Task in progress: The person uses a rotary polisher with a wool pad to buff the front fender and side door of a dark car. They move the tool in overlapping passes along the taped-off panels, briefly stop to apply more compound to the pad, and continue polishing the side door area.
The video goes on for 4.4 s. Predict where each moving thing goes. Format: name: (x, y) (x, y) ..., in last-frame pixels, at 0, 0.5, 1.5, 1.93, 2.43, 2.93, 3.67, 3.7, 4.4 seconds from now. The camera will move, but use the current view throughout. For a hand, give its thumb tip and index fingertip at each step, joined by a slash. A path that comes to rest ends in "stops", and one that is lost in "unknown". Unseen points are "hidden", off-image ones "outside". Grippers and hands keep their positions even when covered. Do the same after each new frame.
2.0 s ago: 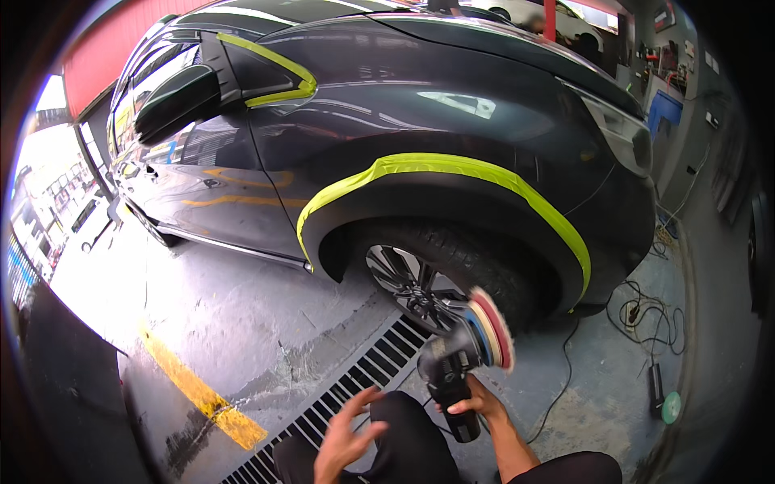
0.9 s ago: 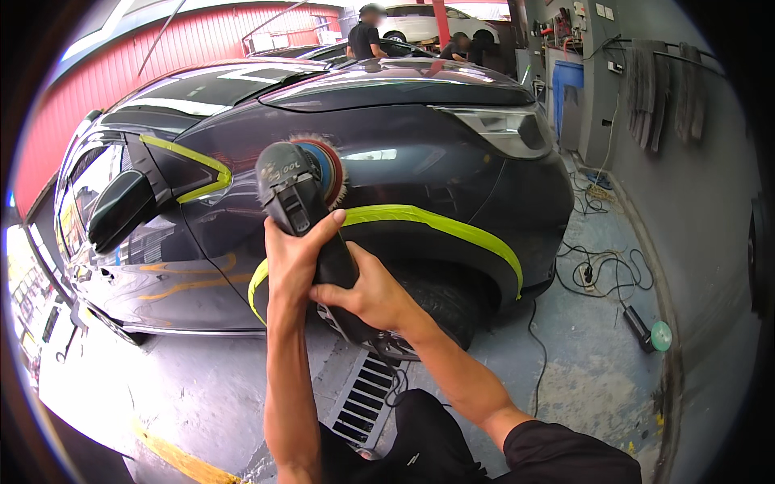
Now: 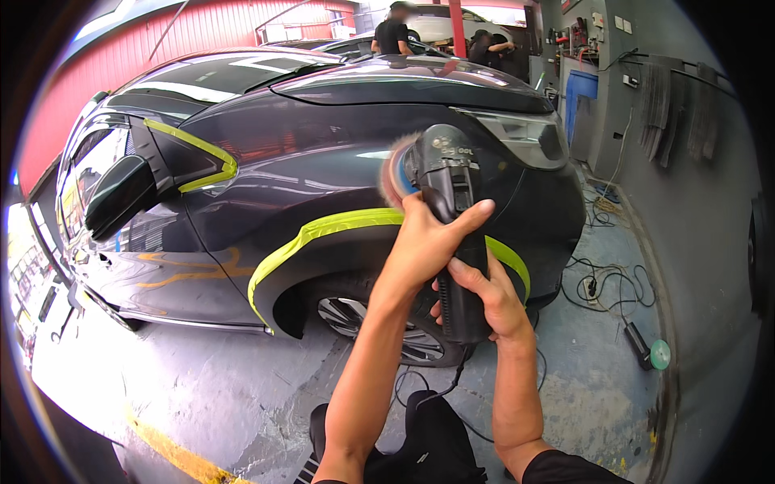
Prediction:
black polisher with wool pad: (451, 206) (313, 218) (276, 180) (309, 148) (394, 147) (447, 151) (316, 144) (320, 145) (437, 163)
left hand: (485, 204)/(441, 199) (311, 219)/(317, 218) (251, 162)/(232, 137) (295, 131)/(284, 98) (388, 120)/(387, 82) (450, 119)/(450, 84) (300, 124)/(290, 91) (302, 123)/(293, 90) (444, 131)/(445, 96)
right hand: (451, 263)/(445, 253) (318, 270)/(344, 249) (281, 242)/(301, 211) (315, 213)/(334, 184) (394, 203)/(411, 192) (447, 199)/(458, 192) (320, 207)/(347, 187) (322, 207)/(348, 187) (426, 213)/(437, 208)

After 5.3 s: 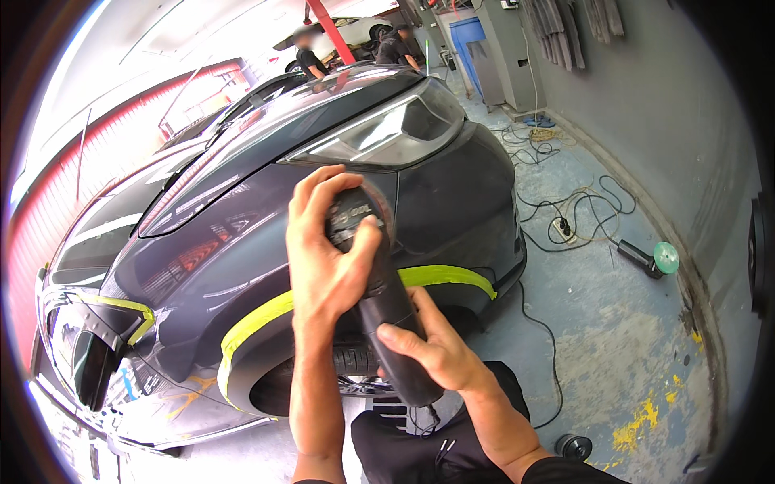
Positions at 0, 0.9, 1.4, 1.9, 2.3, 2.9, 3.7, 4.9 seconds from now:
black polisher with wool pad: (375, 272) (293, 308) (416, 258) (396, 263) (378, 271) (364, 271) (387, 256) (277, 308)
left hand: (365, 226)/(354, 185) (268, 279)/(250, 236) (432, 209)/(412, 173) (436, 261)/(423, 218) (411, 285)/(395, 242) (401, 291)/(380, 250) (418, 291)/(402, 252) (281, 324)/(241, 289)
right hand: (380, 330)/(383, 300) (311, 371)/(318, 326) (448, 300)/(431, 283) (439, 333)/(427, 299) (420, 348)/(414, 305) (411, 351)/(405, 305) (425, 344)/(438, 275) (332, 375)/(321, 311)

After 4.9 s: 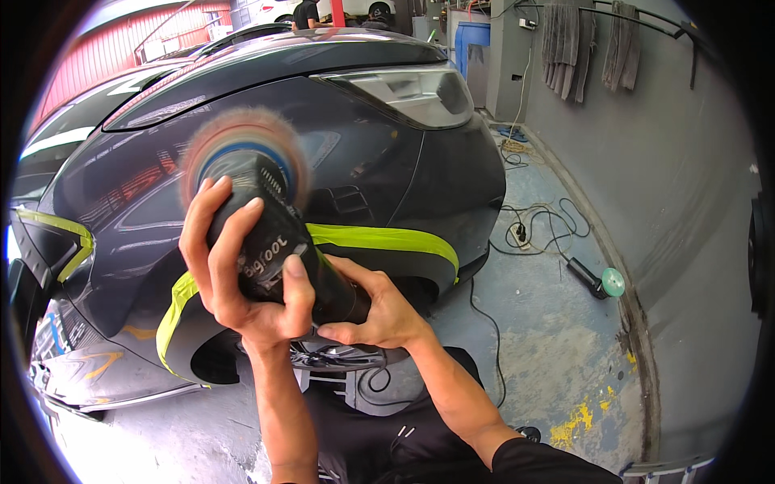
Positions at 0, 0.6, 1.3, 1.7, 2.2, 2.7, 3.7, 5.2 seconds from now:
black polisher with wool pad: (276, 242) (408, 214) (266, 251) (343, 229) (437, 219) (320, 221) (332, 230) (169, 310)
left hand: (292, 262)/(255, 201) (454, 239)/(457, 192) (251, 247)/(209, 191) (329, 184)/(319, 128) (442, 169)/(436, 127) (291, 170)/(267, 119) (374, 169)/(339, 112) (150, 255)/(128, 214)
right hand: (323, 337)/(313, 259) (433, 304)/(421, 261) (301, 350)/(292, 278) (358, 308)/(338, 266) (447, 264)/(411, 260) (359, 320)/(339, 232) (368, 301)/(376, 231) (193, 378)/(222, 290)

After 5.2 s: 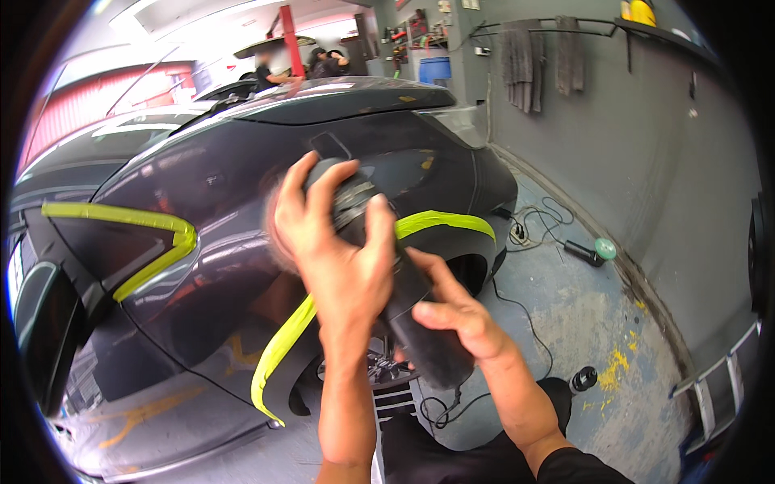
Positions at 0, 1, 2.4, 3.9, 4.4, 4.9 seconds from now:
black polisher with wool pad: (378, 260) (459, 210) (430, 156) (235, 190) (182, 191) (169, 191)
left hand: (374, 206)/(351, 171) (471, 165)/(454, 138) (422, 115)/(410, 86) (222, 152)/(172, 131) (153, 144)/(116, 132) (132, 140)/(101, 130)
right hand: (417, 310)/(400, 252) (497, 241)/(471, 219) (449, 185)/(424, 148) (294, 225)/(273, 188) (221, 213)/(213, 188) (194, 208)/(195, 192)

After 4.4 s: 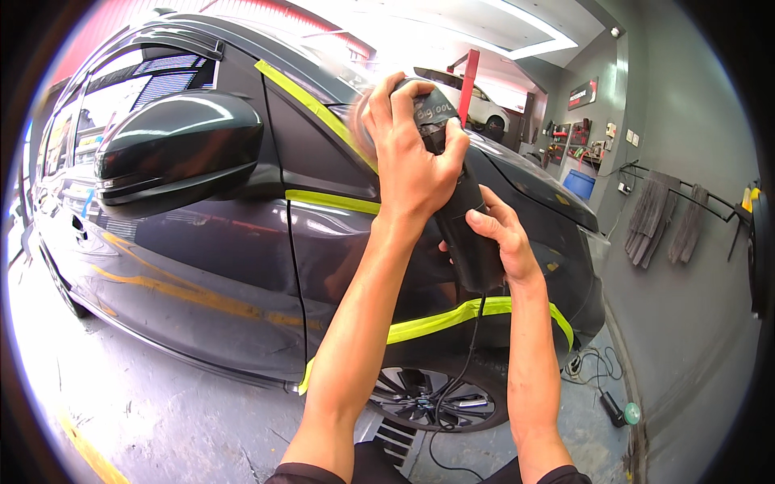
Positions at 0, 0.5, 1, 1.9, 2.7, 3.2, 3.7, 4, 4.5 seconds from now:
black polisher with wool pad: (446, 175) (436, 167) (430, 161) (442, 174) (471, 210) (406, 185) (475, 231) (494, 241) (463, 233)
left hand: (451, 126)/(427, 88) (437, 107)/(411, 72) (432, 98)/(406, 64) (448, 114)/(424, 77) (498, 173)/(487, 129) (406, 127)/(393, 89) (492, 190)/(492, 148) (522, 217)/(522, 174) (474, 200)/(475, 160)
right hand: (468, 214)/(451, 189) (455, 196)/(439, 181) (450, 185)/(433, 175) (458, 202)/(440, 193) (484, 253)/(466, 240) (404, 227)/(402, 197) (477, 270)/(465, 245) (495, 287)/(479, 266) (457, 283)/(449, 254)

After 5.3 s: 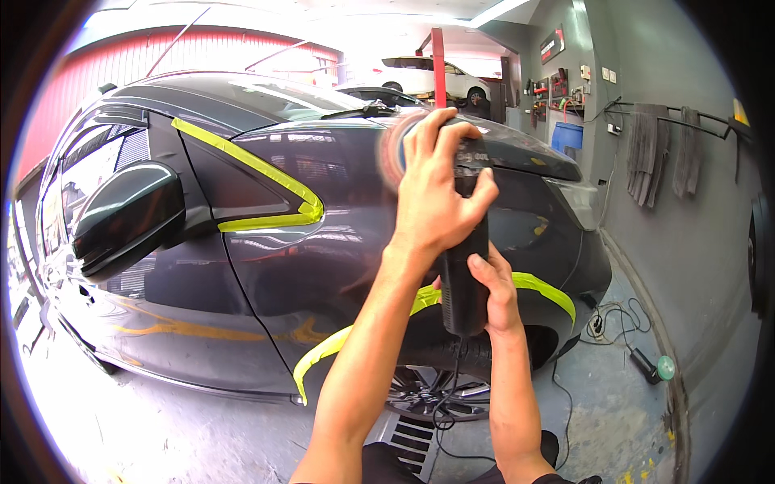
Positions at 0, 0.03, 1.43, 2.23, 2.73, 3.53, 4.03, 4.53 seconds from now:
black polisher with wool pad: (458, 212) (454, 212) (423, 159) (395, 97) (381, 100) (334, 101) (332, 97) (367, 98)
left hand: (485, 178)/(472, 135) (480, 176)/(467, 133) (453, 144)/(432, 96) (418, 79)/(388, 66) (401, 74)/(377, 65) (349, 70)/(337, 64) (347, 72)/(333, 69) (387, 74)/(372, 65)
right hand: (472, 256)/(454, 242) (467, 256)/(450, 240) (447, 236)/(440, 238) (428, 84)/(422, 153) (407, 77)/(406, 157) (325, 88)/(347, 161) (319, 90)/(334, 152) (369, 93)/(373, 153)

